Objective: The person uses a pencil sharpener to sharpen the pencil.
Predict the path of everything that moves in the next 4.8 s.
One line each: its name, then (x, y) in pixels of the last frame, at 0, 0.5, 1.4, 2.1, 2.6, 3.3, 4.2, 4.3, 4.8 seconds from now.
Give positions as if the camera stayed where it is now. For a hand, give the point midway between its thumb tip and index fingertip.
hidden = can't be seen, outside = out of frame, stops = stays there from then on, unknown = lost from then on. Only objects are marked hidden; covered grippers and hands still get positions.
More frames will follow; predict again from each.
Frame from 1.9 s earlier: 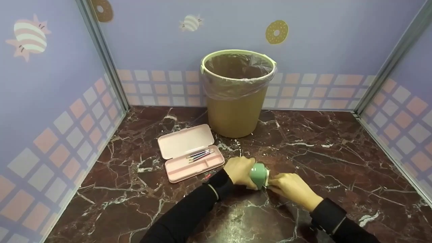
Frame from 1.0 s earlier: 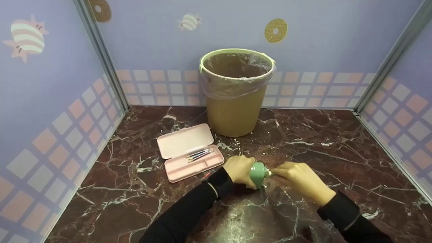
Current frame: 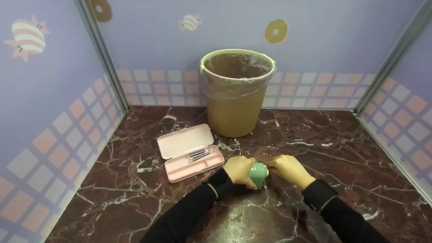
left hand: (250, 175) (251, 175) (251, 175) (251, 175) (251, 175) (254, 168) (228, 169) stops
right hand: (266, 166) (267, 179) (268, 173) (254, 169) (256, 174) stops

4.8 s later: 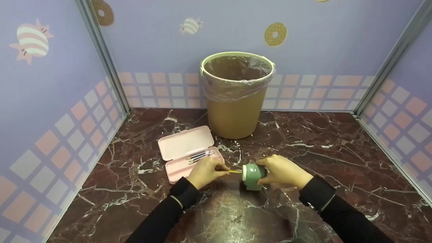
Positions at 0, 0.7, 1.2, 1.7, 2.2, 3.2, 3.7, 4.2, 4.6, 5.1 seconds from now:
yellow pencil: (235, 171) (234, 171) (233, 171) (232, 172) (231, 172) (226, 171) (223, 172) (228, 166) (242, 158) (257, 157)
left hand: (226, 169) (224, 169) (223, 169) (222, 170) (221, 171) (213, 171) (207, 173) (215, 167) (229, 162) (243, 162)

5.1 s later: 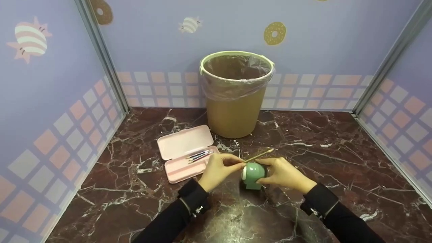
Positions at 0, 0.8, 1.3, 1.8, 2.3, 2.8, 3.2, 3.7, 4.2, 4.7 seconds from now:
yellow pencil: (257, 157) (264, 156) (263, 154) (257, 157) (253, 163) (252, 162) stops
left hand: (243, 161) (249, 161) (248, 162) (246, 160) (248, 163) (245, 163) (240, 161) (232, 165) (182, 160) (169, 167)
right hand: (253, 168) (256, 156) (255, 155) (254, 157) (258, 159) (256, 159) (261, 158) stops

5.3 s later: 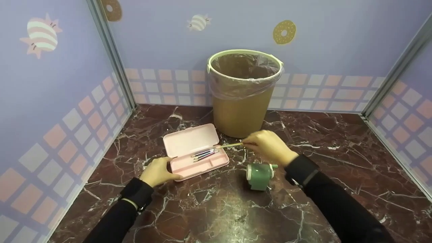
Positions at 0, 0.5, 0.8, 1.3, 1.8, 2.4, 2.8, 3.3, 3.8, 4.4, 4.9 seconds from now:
yellow pencil: (230, 145) (209, 141) (201, 146) (198, 155) (199, 159) stops
right hand: (241, 143) (219, 137) (210, 141) (208, 147) (210, 151) (212, 150) (213, 150) (212, 149) (214, 147) (227, 143) (250, 151)

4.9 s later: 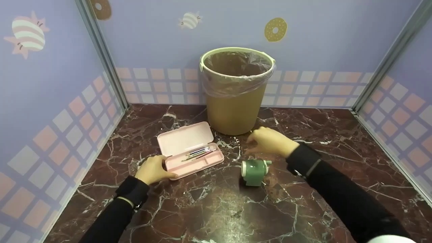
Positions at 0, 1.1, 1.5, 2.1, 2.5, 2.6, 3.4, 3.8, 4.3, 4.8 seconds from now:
green hand-crank pencil sharpener: (254, 173) (254, 173) (253, 173) (253, 172) (253, 169) (253, 165) (250, 160) (250, 160) (248, 165) (256, 183)
left hand: (171, 167) (172, 167) (173, 164) (221, 170) (232, 171) (235, 170) (243, 165) (242, 166) (241, 172) (246, 186)
right hand: (244, 148) (255, 167) (255, 166) (253, 166) (254, 163) (254, 162) (253, 159) (252, 160) (260, 153) (257, 167)

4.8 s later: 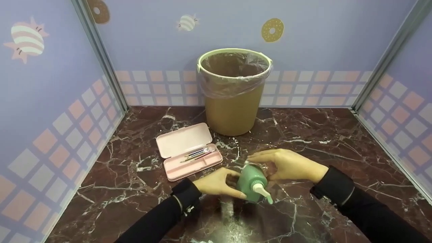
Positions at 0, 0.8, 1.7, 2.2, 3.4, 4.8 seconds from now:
left hand: (244, 186) (241, 189) (247, 177) (244, 178) stops
right hand: (255, 167) (253, 179) (252, 174) (248, 175) (251, 181) (255, 183)

